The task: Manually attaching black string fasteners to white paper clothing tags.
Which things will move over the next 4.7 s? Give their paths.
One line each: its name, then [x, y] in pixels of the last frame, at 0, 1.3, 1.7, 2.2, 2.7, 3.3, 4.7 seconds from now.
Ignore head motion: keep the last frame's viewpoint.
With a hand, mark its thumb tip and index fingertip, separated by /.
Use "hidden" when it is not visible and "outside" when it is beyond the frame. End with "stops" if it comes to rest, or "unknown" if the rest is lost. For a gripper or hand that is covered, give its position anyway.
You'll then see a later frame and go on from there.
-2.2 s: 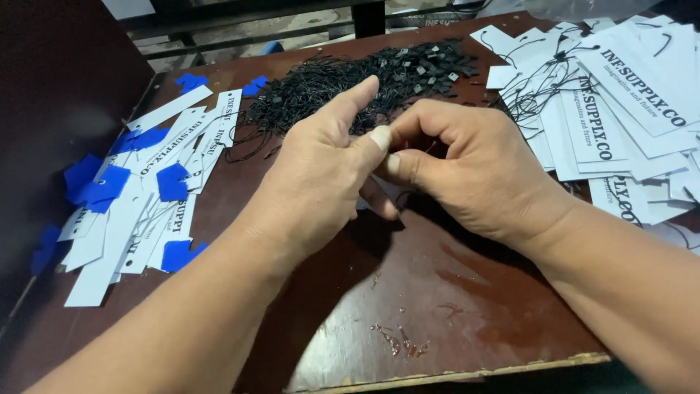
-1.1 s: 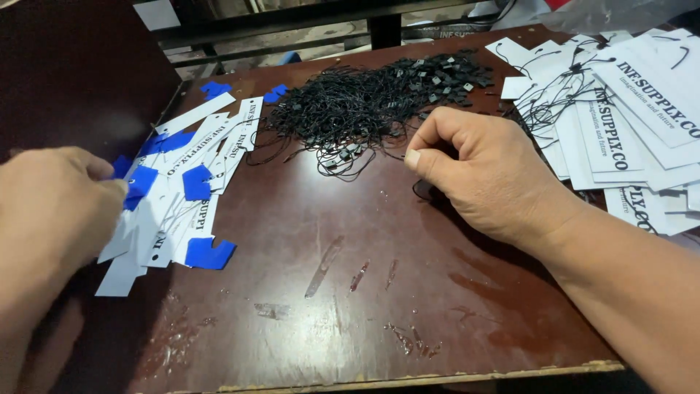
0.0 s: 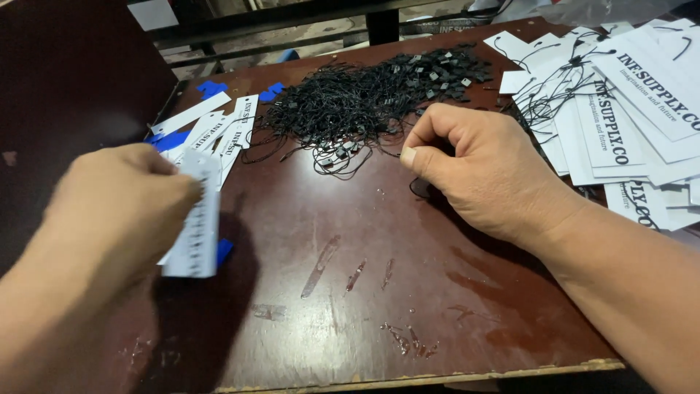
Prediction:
white paper clothing tag: [195, 213] [406, 191] [418, 195] [427, 176] [421, 160] [443, 138] [647, 99]
black string fastener: [413, 175] [421, 148] [412, 154] [404, 134] [381, 133] [385, 119] hidden
left hand: [179, 195]/[192, 202] [409, 182]/[426, 131] [401, 147]/[408, 150] [393, 132]/[394, 153] [353, 137]/[364, 146] [294, 143]/[301, 147] [317, 165]/[313, 174]
right hand: [408, 153]/[412, 167] [423, 137]/[426, 154] [413, 144]/[415, 163] [424, 129]/[428, 164] [420, 135]/[404, 131] [462, 113]/[456, 121] [417, 144]/[405, 150]

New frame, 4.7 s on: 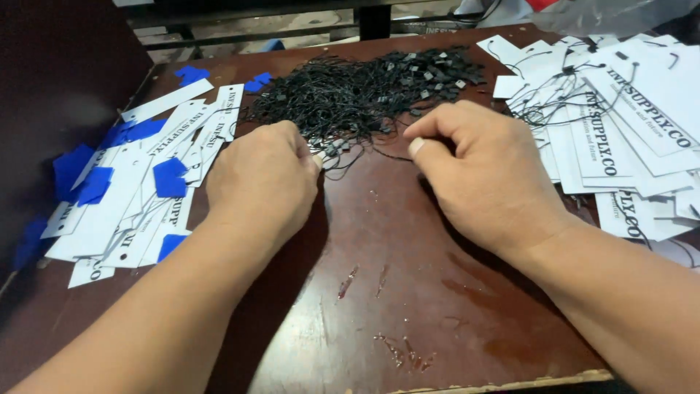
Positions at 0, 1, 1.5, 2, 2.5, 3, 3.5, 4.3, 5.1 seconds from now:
white paper clothing tag: hidden hidden hidden hidden hidden hidden [124, 201] [121, 172] [398, 189]
black string fastener: [366, 153] [419, 143] [405, 109] [336, 131] [395, 153] [405, 171] [407, 174] [407, 172] [422, 161]
left hand: [311, 158]/[305, 168] [402, 134]/[410, 139] [333, 82]/[339, 89] [328, 97]/[333, 111] [390, 144]/[386, 132] [332, 150]/[336, 139] [141, 200]/[114, 211] [134, 175]/[127, 161] [395, 186]/[419, 139]
right hand: [421, 141]/[408, 146] [453, 131]/[440, 121] [503, 120]/[494, 94] [464, 119]/[454, 84] [398, 157]/[393, 144] [406, 154]/[408, 166] [413, 156]/[413, 173] [415, 151]/[415, 167] [428, 137]/[425, 151]

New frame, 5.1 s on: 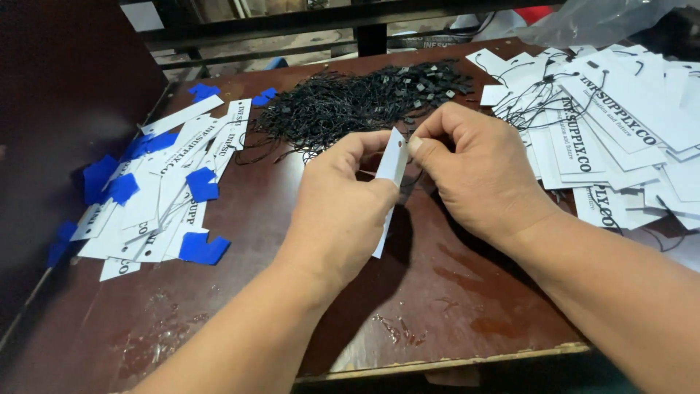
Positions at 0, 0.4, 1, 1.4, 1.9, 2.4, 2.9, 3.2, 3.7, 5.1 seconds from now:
white paper clothing tag: [389, 188] [392, 190] [387, 191] [387, 194] [385, 201] [382, 208] [431, 213] [428, 214] [429, 177] [459, 150]
black string fastener: [411, 164] [413, 160] [410, 163] [412, 160] [404, 161] [401, 163] [399, 159] [393, 167] [383, 140] [386, 125]
left hand: [386, 186]/[408, 144] [402, 173]/[418, 146] [389, 180]/[411, 141] [385, 180]/[410, 149] [391, 155]/[412, 151] [392, 150]/[405, 162] [389, 158]/[389, 173] [383, 159]/[383, 173] [343, 147]/[351, 151] [287, 146]/[279, 160]
right hand: [416, 143]/[413, 155] [416, 142]/[415, 156] [416, 145]/[412, 160] [421, 143]/[421, 158] [407, 148]/[417, 169] [404, 152]/[411, 164] [402, 152]/[400, 172] [395, 181]/[390, 173] [429, 148]/[421, 153] [460, 122]/[464, 121]

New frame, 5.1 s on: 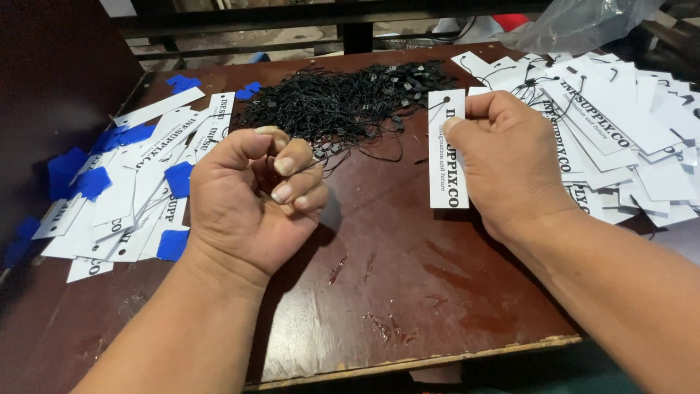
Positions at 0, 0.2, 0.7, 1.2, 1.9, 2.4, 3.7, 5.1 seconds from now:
white paper clothing tag: [447, 150] [446, 151] [483, 130] [522, 126] [582, 121] stops
black string fastener: [377, 123] [381, 129] [451, 94] hidden hidden hidden hidden hidden
black string fastener: hidden hidden hidden hidden [402, 122] [409, 117] [402, 142] [401, 172]
left hand: [276, 142]/[268, 156] [307, 136]/[305, 144] [338, 171]/[336, 153] [327, 167]/[323, 157] [328, 170]/[334, 163] [336, 175]/[343, 168] [397, 159]/[404, 154] [386, 146]/[396, 145]
right hand: [450, 123]/[453, 122] [449, 124]/[452, 124] [489, 108]/[490, 64] [567, 70]/[565, 31] [403, 121]/[410, 128] [432, 107]/[418, 105] [423, 139]/[412, 131] [424, 133]/[420, 132]

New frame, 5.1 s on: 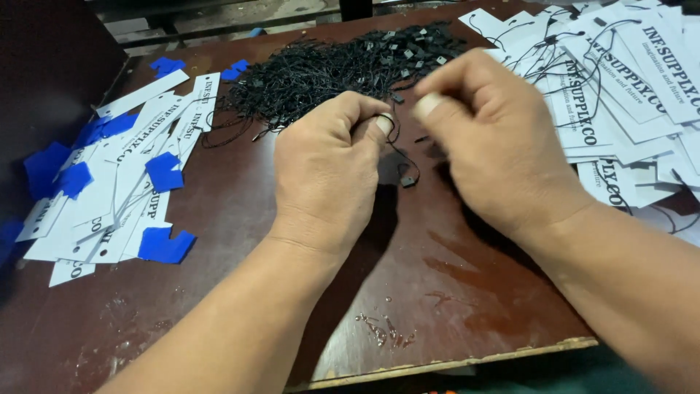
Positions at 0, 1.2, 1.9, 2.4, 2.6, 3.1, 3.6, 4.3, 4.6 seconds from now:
white paper clothing tag: hidden hidden hidden hidden [148, 113] [351, 140] [385, 173] [377, 190] [396, 192]
black string fastener: [399, 151] [363, 124] [385, 141] [392, 140] [391, 139] [407, 125] [415, 126] [395, 133] [391, 132]
left hand: [381, 122]/[392, 120] [340, 117]/[356, 106] [368, 129]/[388, 102] [164, 122]/[102, 134] [164, 130]/[124, 124] [343, 152]/[364, 88] [383, 157]/[411, 125] [380, 124]/[388, 135] [378, 130]/[376, 148]
right hand: [424, 104]/[419, 104] [478, 90]/[471, 44] [387, 147]/[383, 153] [397, 130]/[402, 149] [396, 133]/[404, 152] [411, 115]/[414, 136] [424, 115]/[422, 134] [399, 125]/[402, 146] [390, 132]/[390, 149]

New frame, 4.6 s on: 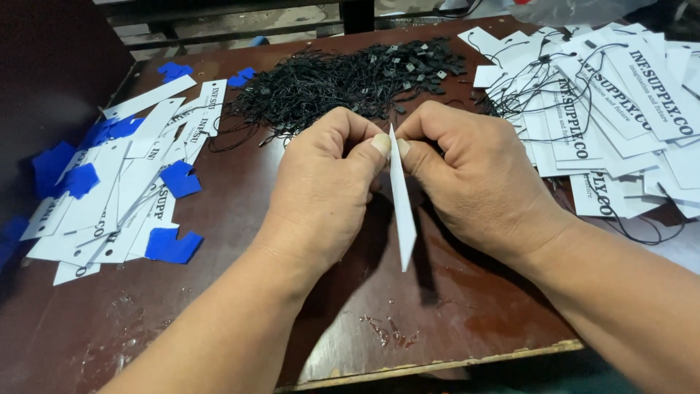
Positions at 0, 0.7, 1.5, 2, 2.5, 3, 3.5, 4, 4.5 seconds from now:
white paper clothing tag: [401, 199] [413, 201] [447, 134] [477, 99] [600, 103] stops
black string fastener: [395, 142] [381, 138] [355, 92] [444, 107] [542, 95] hidden hidden hidden hidden
black string fastener: hidden hidden hidden hidden hidden [398, 108] [413, 95] [419, 109] [439, 109]
left hand: [385, 140]/[383, 156] [371, 136]/[369, 155] [254, 92]/[246, 111] [320, 124]/[334, 114] [320, 113]/[334, 107] [360, 146]/[365, 140] [373, 163]/[387, 156] [401, 134]/[397, 142] [309, 119]/[324, 118]
right hand: [397, 142]/[396, 158] [420, 176]/[380, 158] [462, 105]/[463, 98] [506, 78]/[507, 60] [626, 25]/[635, 47] [401, 107]/[407, 108] [423, 89]/[429, 98] [439, 104]/[437, 93] [553, 93]/[552, 79]

